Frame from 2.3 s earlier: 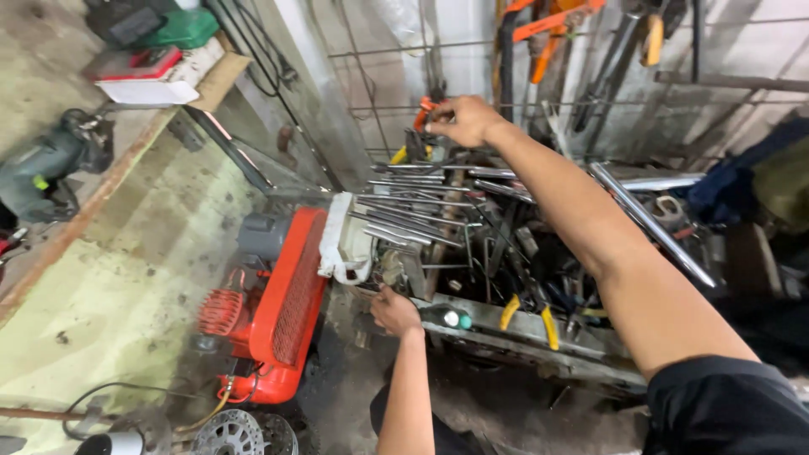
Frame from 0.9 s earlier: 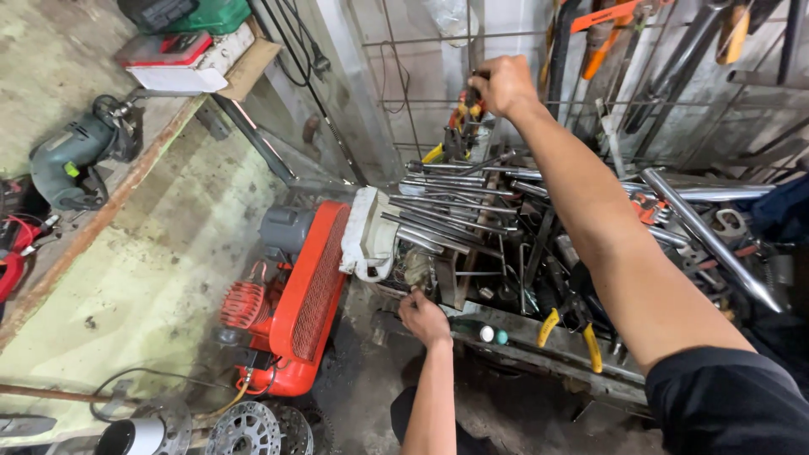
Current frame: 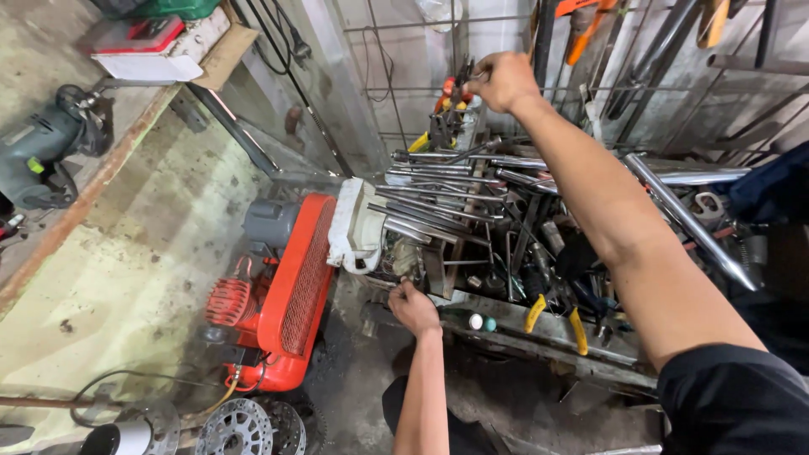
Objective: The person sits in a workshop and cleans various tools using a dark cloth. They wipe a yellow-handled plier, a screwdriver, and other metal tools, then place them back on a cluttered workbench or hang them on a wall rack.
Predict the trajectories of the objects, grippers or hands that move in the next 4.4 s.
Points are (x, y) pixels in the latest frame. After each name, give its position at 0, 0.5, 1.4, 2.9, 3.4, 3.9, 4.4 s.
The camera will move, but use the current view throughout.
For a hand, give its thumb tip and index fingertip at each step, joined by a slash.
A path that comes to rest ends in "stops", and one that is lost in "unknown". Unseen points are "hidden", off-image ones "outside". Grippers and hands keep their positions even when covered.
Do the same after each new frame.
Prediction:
slim yellow-handled circlip pliers: (432, 135) (432, 135) (456, 53) (444, 118) (449, 115) (441, 114) (441, 114)
left hand: (401, 279)/(411, 287) (402, 278)/(410, 287) (406, 277)/(416, 287) (414, 276)/(420, 285) (417, 275)/(424, 284) (405, 295)/(409, 294) (409, 368)/(396, 372)
right hand: (468, 84)/(481, 66) (462, 124)/(455, 118) (480, 40)/(482, 35) (466, 90)/(471, 81) (466, 97)/(477, 86) (589, 154)/(594, 151) (578, 294)/(587, 292)

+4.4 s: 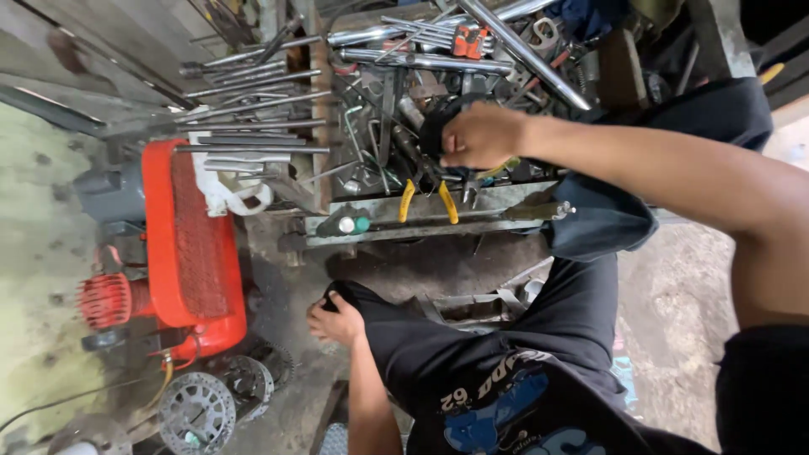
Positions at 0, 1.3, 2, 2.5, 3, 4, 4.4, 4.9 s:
yellow-handled long-nose pliers: (427, 190) outside outside outside outside stops
worn yellow-handled pliers: (492, 143) (492, 143) hidden hidden hidden (510, 141) (532, 124) (502, 18)
left hand: (332, 291)/(323, 300) (343, 284)/(332, 297) (344, 285)/(336, 296) (343, 283)/(336, 294) (346, 287)/(341, 300) (340, 287)/(330, 297) stops
right hand: (445, 164)/(455, 158) outside outside outside outside (536, 157)/(532, 142) (555, 102)/(547, 92) (536, 3)/(530, 6)

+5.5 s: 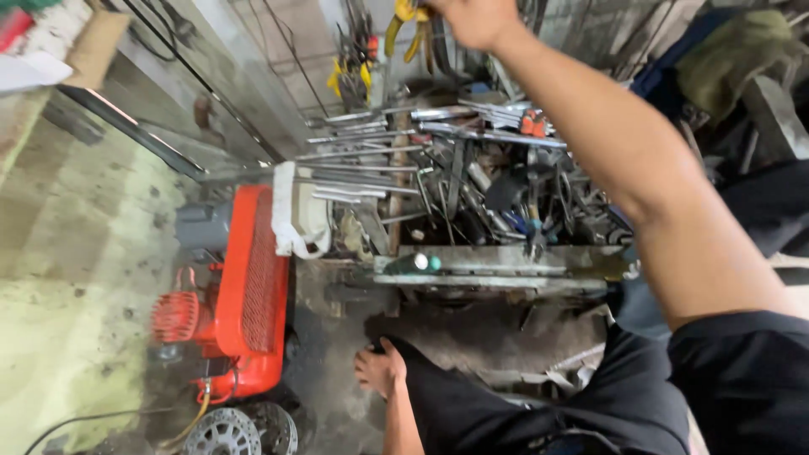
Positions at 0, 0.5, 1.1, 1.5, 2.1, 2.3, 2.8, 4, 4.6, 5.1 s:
worn yellow-handled pliers: (408, 23) (331, 43) (321, 52) (316, 56) (305, 51) (314, 57) stops
small red-handled pliers: hidden hidden hidden hidden hidden hidden (374, 43) (342, 49) (342, 47) (337, 43)
right hand: (424, 1)/(439, 3) (339, 9)/outside (338, 43)/(346, 28) (343, 51)/(342, 18) (343, 56)/(334, 44) (350, 81)/(339, 66) (385, 52)/(387, 33) (347, 46)/(348, 40) (352, 37)/(352, 32) (336, 39)/(334, 29)

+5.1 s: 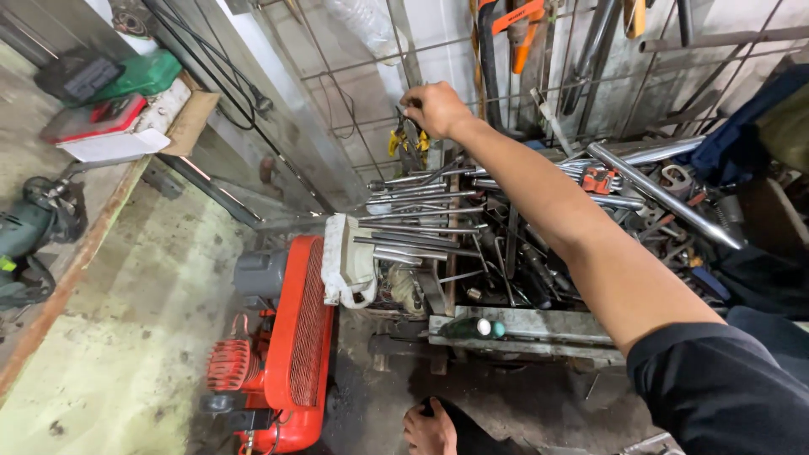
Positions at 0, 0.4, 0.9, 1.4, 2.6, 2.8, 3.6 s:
right hand: (406, 112)/(404, 103) (419, 105)/(417, 92) (429, 140)/(428, 119) (430, 151)/(420, 142) (423, 132)/(413, 114) (425, 142)/(418, 124) (413, 137)/(427, 124)

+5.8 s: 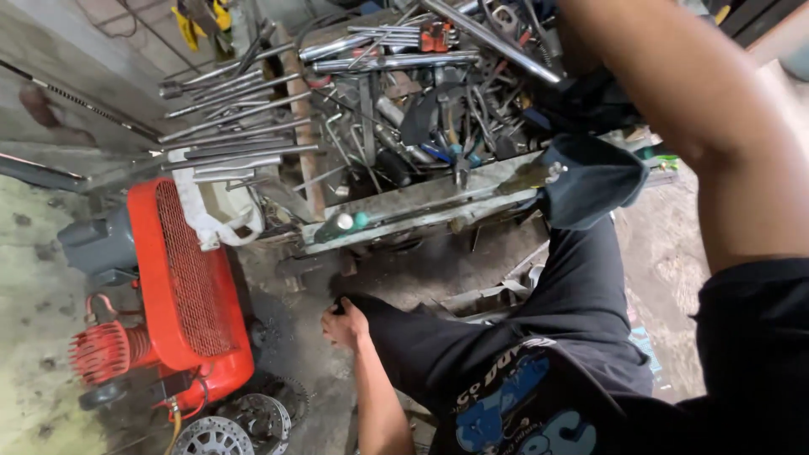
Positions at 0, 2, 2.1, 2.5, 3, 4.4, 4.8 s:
teal-handled metal pincers: (459, 159) hidden hidden outside outside (201, 33) (201, 33)
left hand: (345, 298)/(335, 308) (345, 300)/(336, 307) (342, 302)/(332, 309) (342, 301)/(333, 312) (342, 302)/(334, 312) (335, 305)/(315, 316) (425, 262)/(413, 261)

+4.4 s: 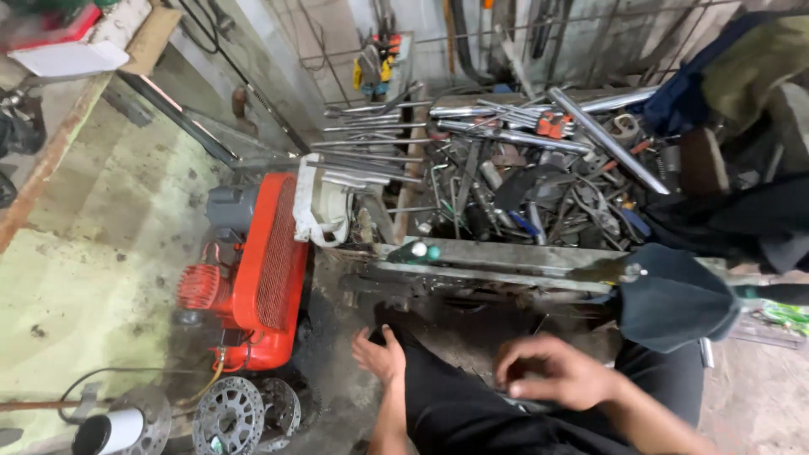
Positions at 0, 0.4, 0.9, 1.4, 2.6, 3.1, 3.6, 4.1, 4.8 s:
dark bare-metal pliers: hidden hidden (580, 223) (571, 215) (359, 69) (368, 78) (366, 74) hidden hidden
left hand: (387, 331)/(367, 333) (485, 319)/(475, 313) (576, 225)/(569, 214) (571, 229)/(560, 215) (339, 51)/(330, 39) (347, 63)/(345, 68) (351, 81)/(349, 80) (353, 69)/(344, 65) (567, 210)/(559, 199)
right hand: (512, 397)/(505, 384) (554, 368)/(547, 358) (555, 341)/(551, 335) (555, 336)/(550, 335) (557, 355)/(551, 356) (552, 356)/(549, 360) (546, 350)/(542, 352) (548, 342)/(544, 344) (549, 341)/(546, 341)

